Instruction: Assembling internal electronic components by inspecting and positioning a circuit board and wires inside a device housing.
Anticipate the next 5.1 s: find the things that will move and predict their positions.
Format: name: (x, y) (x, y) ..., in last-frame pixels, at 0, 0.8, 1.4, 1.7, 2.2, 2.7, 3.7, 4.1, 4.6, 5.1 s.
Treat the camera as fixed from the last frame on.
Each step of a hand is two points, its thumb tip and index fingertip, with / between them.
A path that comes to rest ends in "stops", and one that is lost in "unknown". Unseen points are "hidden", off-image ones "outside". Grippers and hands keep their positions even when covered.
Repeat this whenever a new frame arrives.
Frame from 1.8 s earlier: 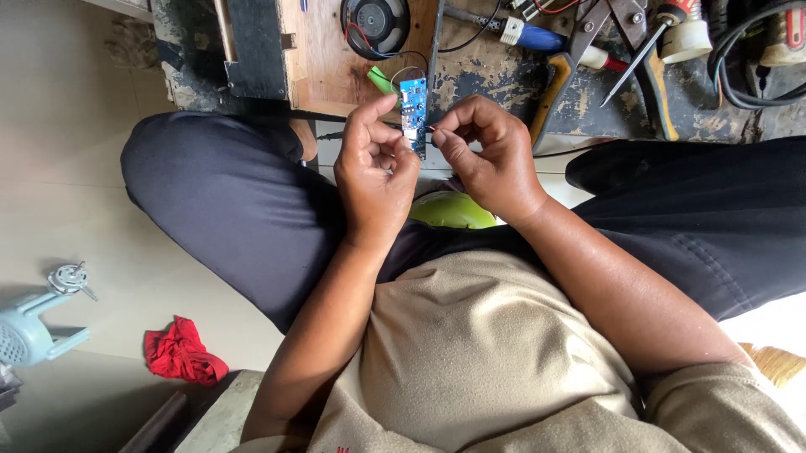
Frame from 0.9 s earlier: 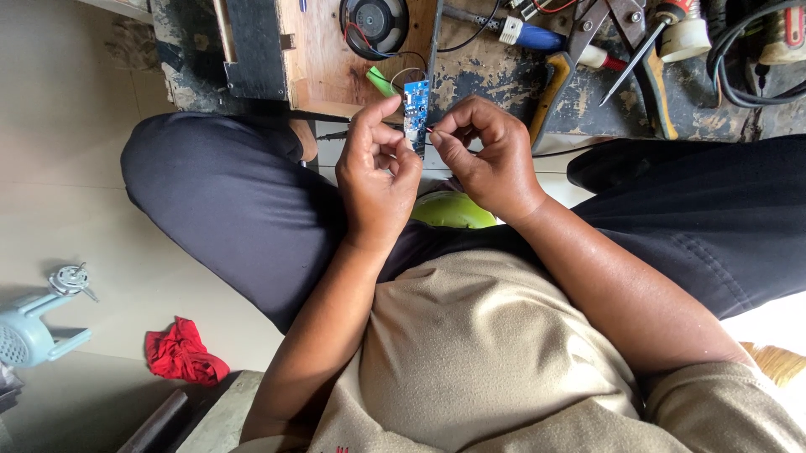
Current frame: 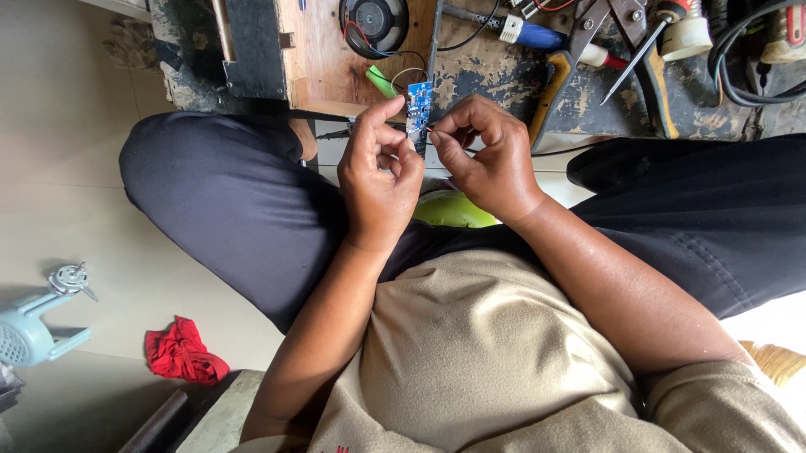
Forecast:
blue battery with red and black wires: hidden hidden hidden hidden hidden (452, 127) (458, 93) stops
right hand: (434, 133)/(440, 135) (435, 133)/(439, 135) (437, 133)/(437, 135) (437, 133)/(437, 135) (443, 126)/(449, 132) (457, 113)/(467, 115) (438, 136)/(443, 137) stops

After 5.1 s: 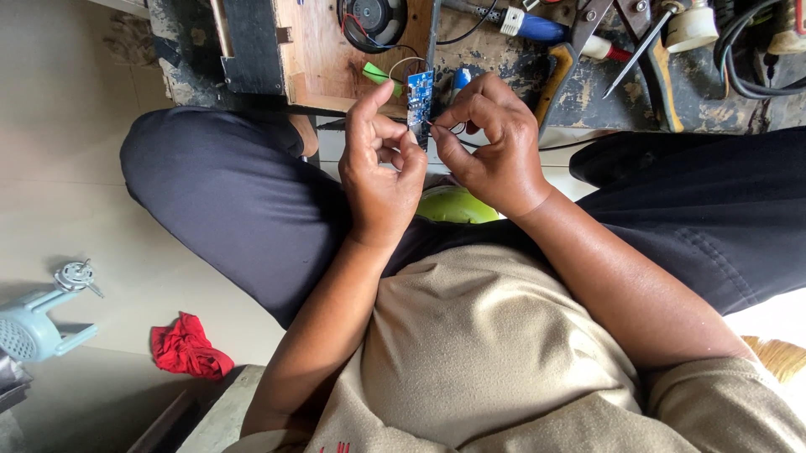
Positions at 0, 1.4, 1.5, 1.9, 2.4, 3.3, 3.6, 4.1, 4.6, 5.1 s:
right hand: (437, 132)/(441, 128) (438, 131)/(441, 128) (439, 132)/(441, 129) (439, 132)/(441, 129) (438, 133)/(442, 128) (438, 133)/(442, 128) (439, 134)/(443, 130) (451, 114)/(457, 116) stops

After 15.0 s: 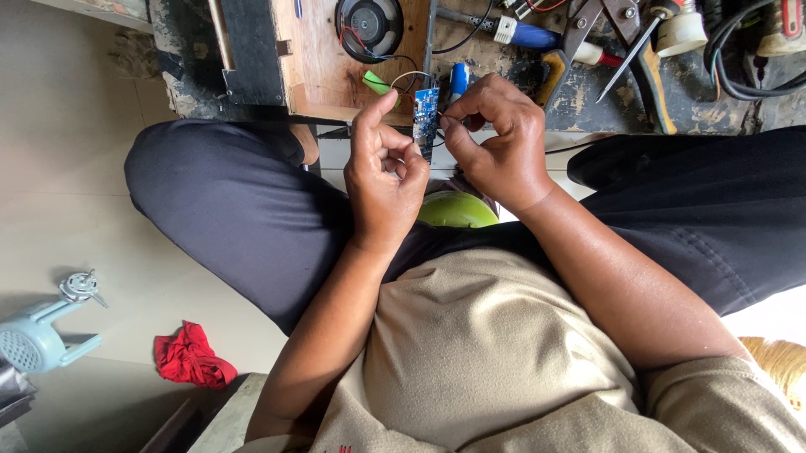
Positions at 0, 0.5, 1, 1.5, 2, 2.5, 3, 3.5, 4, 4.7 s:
small blue circuit board: (426, 123) (417, 120) (403, 112) (407, 111) (408, 108) (409, 107) (422, 105) stops
left hand: (414, 159)/(391, 95) (410, 156)/(380, 94) (394, 142)/(364, 93) (401, 146)/(372, 96) (401, 138)/(372, 95) (402, 139)/(372, 97) (408, 145)/(385, 99) stops
right hand: (449, 126)/(450, 125) (450, 121)/(458, 125) (417, 149)/(423, 151) (431, 159)/(434, 153) (427, 149)/(434, 143) (431, 138)/(436, 137) (426, 141)/(432, 139) (427, 140)/(434, 138) stops

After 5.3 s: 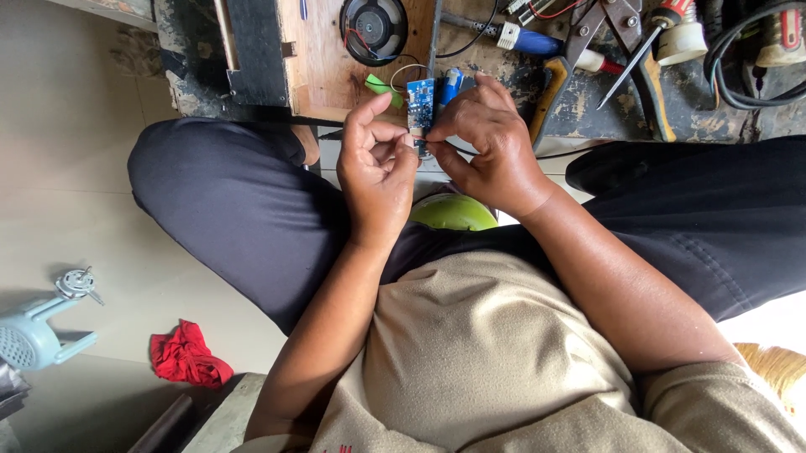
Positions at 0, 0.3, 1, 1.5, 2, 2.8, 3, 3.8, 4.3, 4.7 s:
small blue circuit board: (419, 116) (412, 112) (405, 109) (399, 107) (404, 110) (411, 110) (413, 111) stops
left hand: (410, 146)/(388, 100) (402, 144)/(376, 96) (398, 143)/(371, 97) (393, 141)/(366, 96) (398, 141)/(371, 97) (403, 145)/(378, 97) stops
right hand: (433, 146)/(437, 144) (440, 156)/(442, 152) (435, 158)/(441, 155) (440, 149)/(440, 148) (437, 136)/(443, 135) (437, 132)/(443, 131) stops

